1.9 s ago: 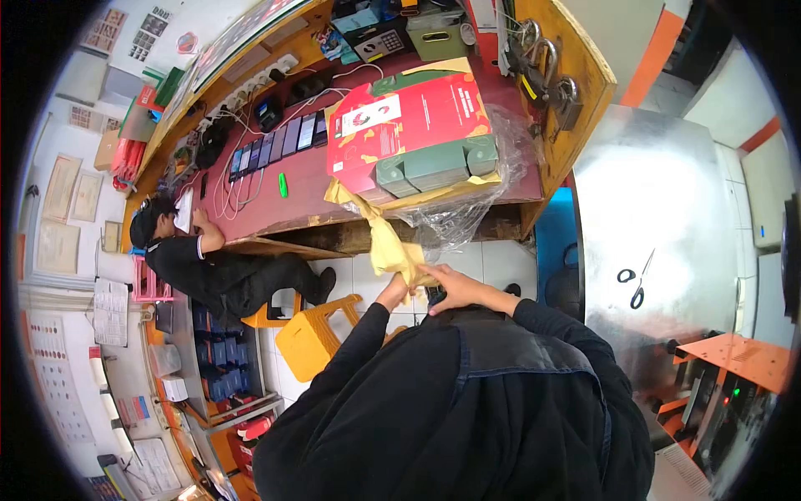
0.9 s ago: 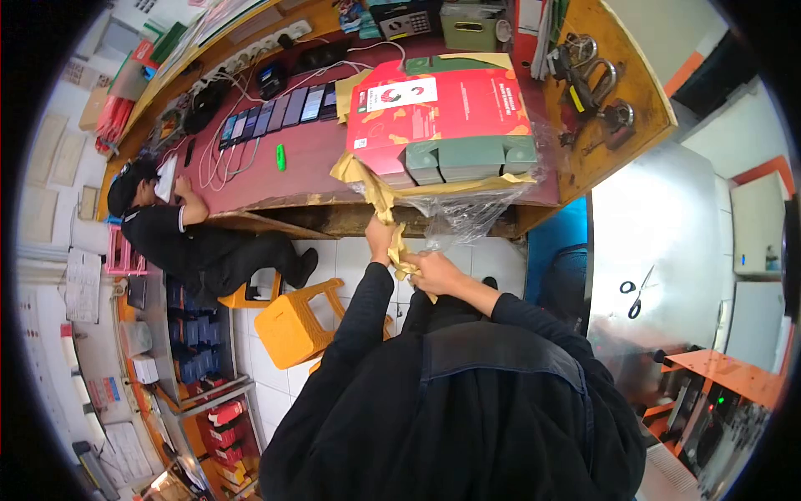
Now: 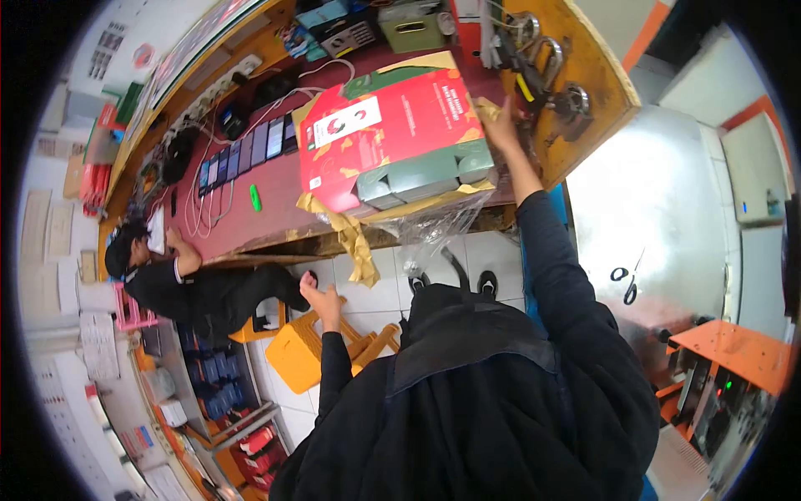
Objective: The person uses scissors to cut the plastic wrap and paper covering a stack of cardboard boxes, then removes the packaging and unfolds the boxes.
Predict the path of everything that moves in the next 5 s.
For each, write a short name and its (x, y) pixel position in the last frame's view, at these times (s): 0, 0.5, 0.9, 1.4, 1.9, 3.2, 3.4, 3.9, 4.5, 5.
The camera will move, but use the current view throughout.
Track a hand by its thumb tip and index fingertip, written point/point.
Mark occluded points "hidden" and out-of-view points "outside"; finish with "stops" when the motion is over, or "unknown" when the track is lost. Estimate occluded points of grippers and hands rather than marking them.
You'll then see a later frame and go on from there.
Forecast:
yellow-brown wrapping paper: (350, 235) (354, 248) (349, 247) (382, 219) stops
stack of flat red cardboard boxes: (393, 135) (393, 135) (393, 135) (393, 135) (393, 135) (393, 135) (393, 135) (393, 135) (358, 122) (357, 124)
left hand: (328, 280)/(306, 268) (391, 200)/(387, 160) (387, 196)/(386, 157) (388, 198)/(367, 156) (434, 249)/(434, 232) (411, 226)/(373, 213) (407, 219)/(358, 212) (398, 217)/(362, 208) stops
right hand: (474, 104)/(507, 92) (478, 112)/(499, 92) (484, 114)/(505, 98) (455, 151)/(462, 116) (378, 200)/(355, 180) (363, 211)/(318, 205) (350, 213)/(309, 208) (349, 211)/(311, 204) (350, 210)/(312, 204) (347, 211)/(324, 217)

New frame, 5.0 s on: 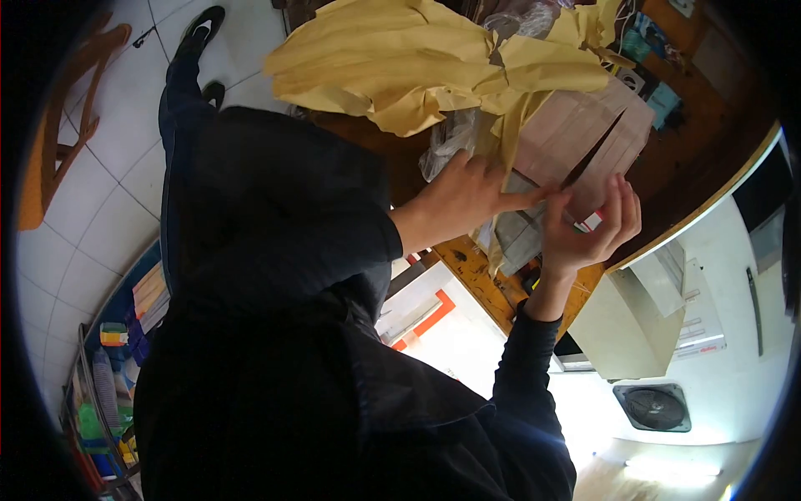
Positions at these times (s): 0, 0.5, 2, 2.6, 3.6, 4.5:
stack of flat red cardboard boxes: (606, 173) (610, 166) (642, 258) (668, 315) (669, 317) hidden
left hand: (493, 198)/(548, 188) (520, 193)/(549, 185) (650, 224)/(667, 194) (694, 338)/(723, 313) (694, 322)/(722, 299) unknown
right hand: (569, 182)/(604, 170) (596, 197)/(609, 198) (652, 348)/(673, 342) (652, 353)/(664, 353) (657, 353)/(669, 349) unknown

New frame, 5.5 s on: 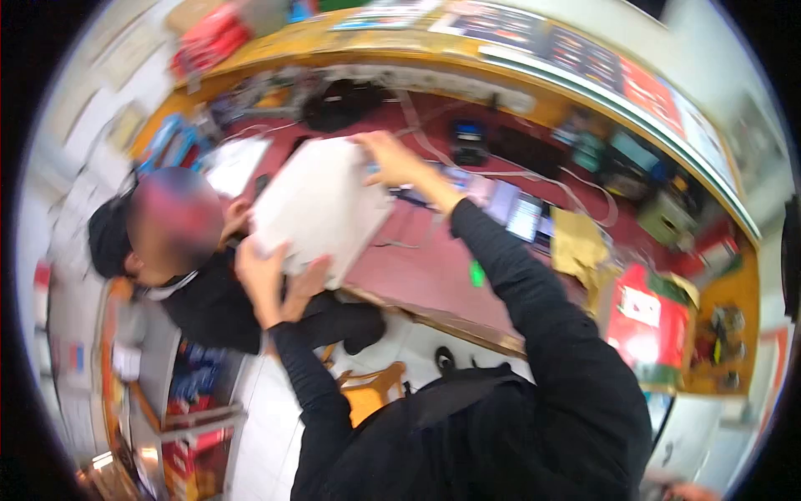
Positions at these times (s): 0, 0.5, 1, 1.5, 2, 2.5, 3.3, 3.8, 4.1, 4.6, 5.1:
stack of flat red cardboard boxes: (320, 210) (293, 248) stops
left hand: (281, 241)/(259, 235) (454, 283)/(436, 269) (599, 383)/(594, 372) (587, 391)/(582, 383) (599, 392)/(595, 382) (608, 375)/(597, 360) (605, 378)/(599, 360) (599, 376)/(597, 356) (600, 380)/(599, 359) (602, 390)/(599, 370) (611, 388)/(599, 370)
right hand: (366, 182)/(353, 137) (632, 326)/(633, 315) (628, 375)/(626, 364) (614, 372)/(598, 375) (650, 363)/(644, 355) (642, 375)/(648, 358) (641, 374)/(646, 355) (643, 367)/(643, 346) (624, 366)/(617, 362) (619, 376)/(607, 376) (618, 379)/(608, 377)

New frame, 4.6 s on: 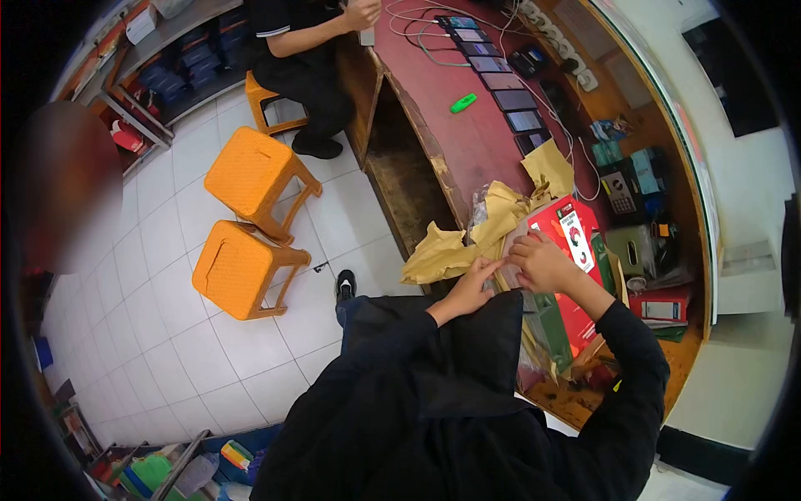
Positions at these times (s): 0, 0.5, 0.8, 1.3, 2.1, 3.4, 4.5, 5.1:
left hand: (489, 290)/(504, 256) (501, 292)/(504, 256) (505, 301)/(503, 256) (496, 307)/(500, 257) (500, 314)/(491, 260) (497, 313)/(491, 260) (509, 283)/(491, 262) (508, 281)/(490, 261)
right hand: (523, 272)/(512, 258) (520, 273)/(513, 259) (518, 273)/(512, 258) (516, 274)/(509, 257) (509, 284)/(499, 257) (506, 281)/(498, 256) (514, 269)/(509, 258) (515, 270)/(508, 260)

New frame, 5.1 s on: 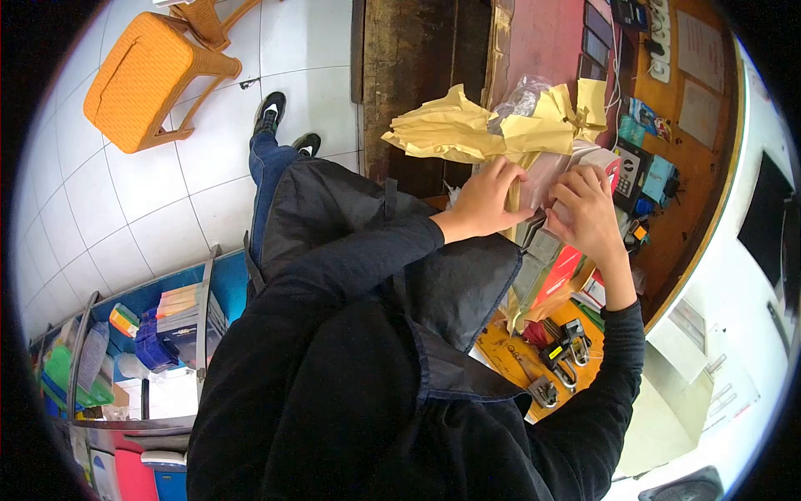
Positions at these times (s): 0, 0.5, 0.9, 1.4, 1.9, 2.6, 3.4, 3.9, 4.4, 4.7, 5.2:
stack of flat red cardboard boxes: (569, 232) (570, 230) (571, 231) (571, 229) (571, 232) (572, 233) (582, 225) (580, 242) (599, 257) (627, 273) (612, 258)
left hand: (531, 211)/(521, 174) (534, 211)/(522, 174) (537, 214)/(522, 173) (538, 215)/(522, 173) (537, 215)/(522, 173) (543, 231)/(552, 188) (616, 175)/(581, 189) (645, 239)/(615, 220) (677, 276)/(659, 262) (711, 289)/(682, 299) (624, 219)/(632, 205)
right hand: (555, 208)/(557, 194) (556, 209)/(561, 197) (558, 211)/(563, 202) (561, 211)/(563, 203) (563, 214)/(565, 204) (564, 216)/(569, 204) (654, 266)/(664, 252) (595, 269)/(609, 250) (602, 292)/(639, 299) (638, 313)/(664, 319) (624, 351)/(639, 355)

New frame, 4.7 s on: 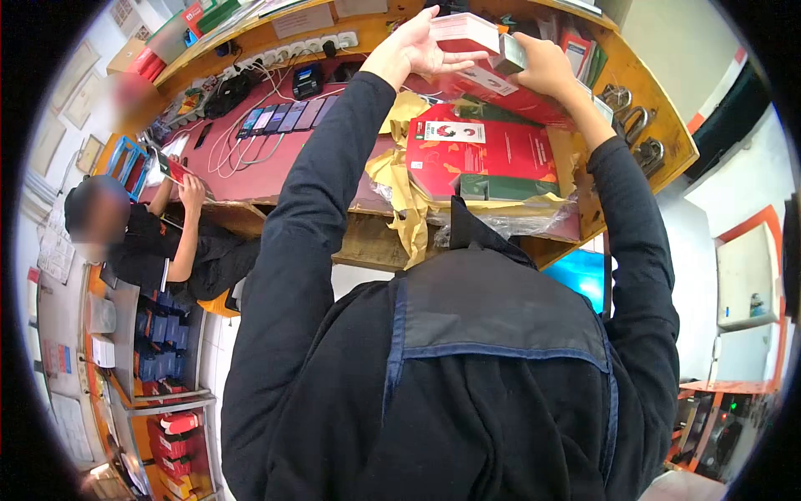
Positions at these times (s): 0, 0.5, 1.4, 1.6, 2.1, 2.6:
stack of flat red cardboard boxes: (503, 73) (504, 71) (500, 74) (499, 84) stops
left hand: (436, 3)/(473, 23) (459, 84)/(450, 73) (459, 51)/(427, 29) (447, 83)/(425, 54) (451, 93)/(430, 88) (454, 89)/(427, 80)
right hand: (514, 68)/(510, 31) (556, 77)/(561, 50) (544, 124)/(560, 103) (546, 118)/(558, 103) (541, 129)/(560, 124) (535, 135)/(558, 128)

